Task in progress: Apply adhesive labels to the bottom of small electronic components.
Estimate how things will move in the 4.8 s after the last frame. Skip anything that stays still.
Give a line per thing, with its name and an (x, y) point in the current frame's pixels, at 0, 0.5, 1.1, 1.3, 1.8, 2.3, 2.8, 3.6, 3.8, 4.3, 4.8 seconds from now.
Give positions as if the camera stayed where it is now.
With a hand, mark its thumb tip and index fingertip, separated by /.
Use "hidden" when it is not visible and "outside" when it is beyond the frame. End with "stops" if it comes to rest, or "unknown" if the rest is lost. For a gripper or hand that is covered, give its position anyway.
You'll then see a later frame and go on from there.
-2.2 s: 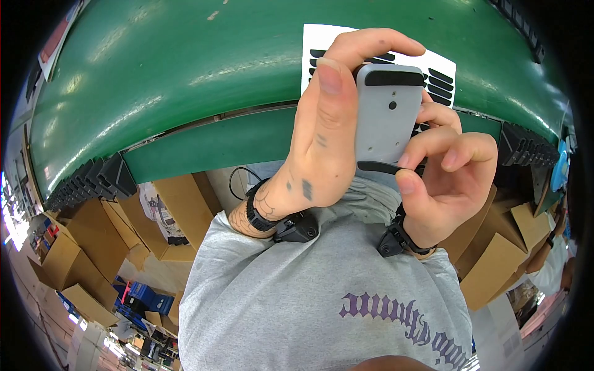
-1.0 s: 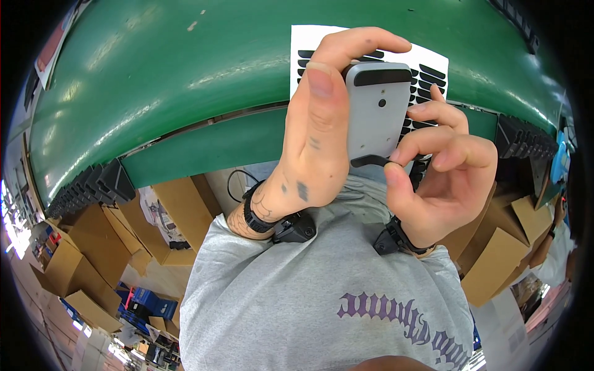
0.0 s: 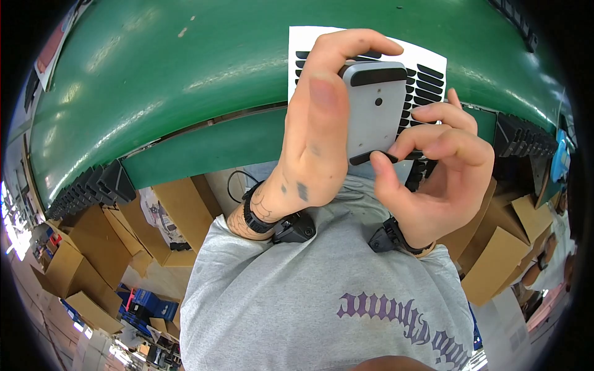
black device with grey base: (374, 111) (356, 112) (365, 94) (362, 96) (360, 99) (341, 78) hidden hidden hidden hidden hidden
black adhesive strip: (371, 156) (359, 161) (367, 140) (365, 142) (365, 139) (356, 117) hidden hidden hidden hidden hidden
left hand: (319, 76)/(383, 49) (293, 48)/(362, 52) (379, 139)/(355, 45) (378, 143)/(352, 45) (393, 141)/(354, 52) (354, 98)/(337, 48) (293, 61)/(323, 22) (335, 88)/(326, 32) (301, 71)/(284, 14) (293, 74)/(278, 12) (321, 90)/(295, 20)
right hand: (383, 154)/(433, 144) (347, 171)/(394, 50) (368, 136)/(397, 37) (364, 136)/(393, 39) (369, 129)/(397, 44) (363, 120)/(362, 13) unknown

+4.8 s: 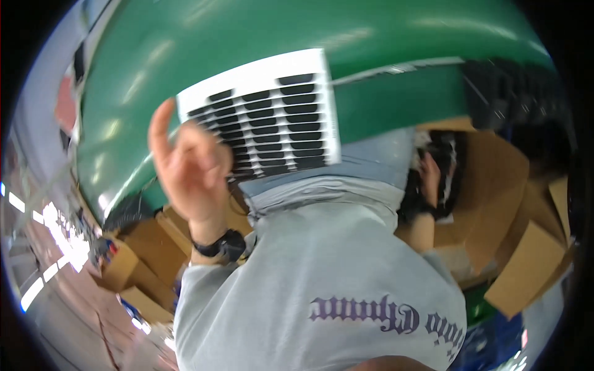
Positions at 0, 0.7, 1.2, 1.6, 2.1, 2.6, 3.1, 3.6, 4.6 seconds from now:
black device with grey base: hidden (184, 143) (181, 139) (190, 133) (172, 147) (168, 149) (167, 151) (167, 150) (200, 141)
black adhesive strip: hidden hidden hidden (233, 169) (228, 166) (227, 164) (231, 162) (230, 160) (209, 175)
left hand: (175, 153)/(168, 96) (154, 151)/(197, 98) (142, 147)/(168, 84) (136, 141)/(188, 68) (130, 157)/(182, 82) (130, 161)/(177, 84) (126, 164)/(178, 85) (130, 165)/(177, 87) (148, 137)/(203, 83)
right hand: (427, 156)/(423, 155) (226, 125)/(211, 87) (251, 91)/(246, 84) (248, 174)/(222, 160) (241, 168)/(223, 139) (239, 167)/(227, 145) (244, 163)/(231, 147) (246, 160)/(227, 144) (243, 178)/(186, 89)

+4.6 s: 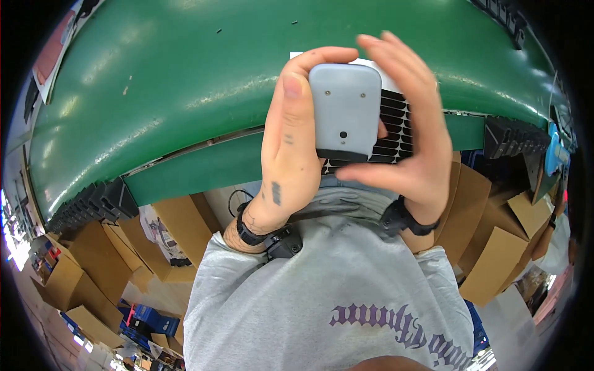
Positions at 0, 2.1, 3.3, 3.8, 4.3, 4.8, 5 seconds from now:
black device with grey base: (345, 111) (335, 80) (357, 111) (361, 111) stops
black adhesive strip: (343, 155) (321, 43) (356, 70) (361, 71) (363, 73) stops
white sheet of black labels: (385, 119) (379, 125) (398, 103) stops
left hand: (279, 71)/(345, 54) (274, 60)/(341, 51) (315, 89)/(350, 47) (328, 92)/(357, 48) (328, 94)/(357, 49) (333, 102)/(360, 51) (333, 102)/(359, 51)
right hand: (343, 170)/(372, 52) (435, 125)/(441, 120) (378, 165)/(423, 168) (373, 160)/(425, 164) (377, 163)/(424, 170) (376, 159)/(423, 169) (378, 158)/(423, 170)

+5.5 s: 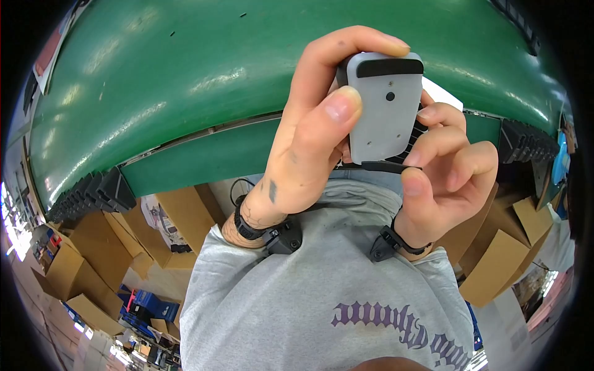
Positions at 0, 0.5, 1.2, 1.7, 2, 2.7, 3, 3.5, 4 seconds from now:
black device with grey base: (384, 109) (383, 109) (382, 110) (382, 110) (385, 108) (362, 99) (366, 101) stops
black adhesive strip: (390, 67) (389, 68) (388, 69) (388, 69) (390, 69) (364, 56) stops
black adhesive strip: (387, 167) (382, 163) (381, 159) (378, 156) (378, 151) (376, 149) (353, 145) (364, 139) (368, 143)
right hand: (398, 174)/(451, 173) (391, 168)/(446, 169) (390, 162)/(443, 169) (390, 154)/(440, 168) (383, 152)/(443, 151) (360, 148)/(384, 39) (365, 139)/(389, 38) (361, 142)/(381, 38) (365, 141)/(391, 41)

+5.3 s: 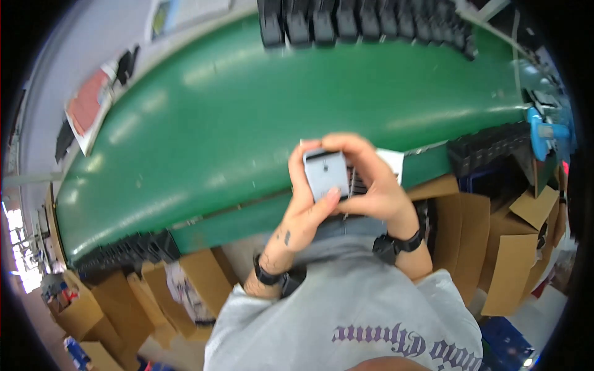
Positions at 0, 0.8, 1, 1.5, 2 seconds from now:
black device with grey base: (327, 175) outside outside outside hidden
left hand: (332, 188)/(303, 139) (349, 168)/(356, 152) (339, 168)/(350, 159) (345, 174)/(355, 166) (343, 183)/(352, 188)
right hand: (329, 210)/(326, 143) outside outside outside (266, 141)/(254, 145)

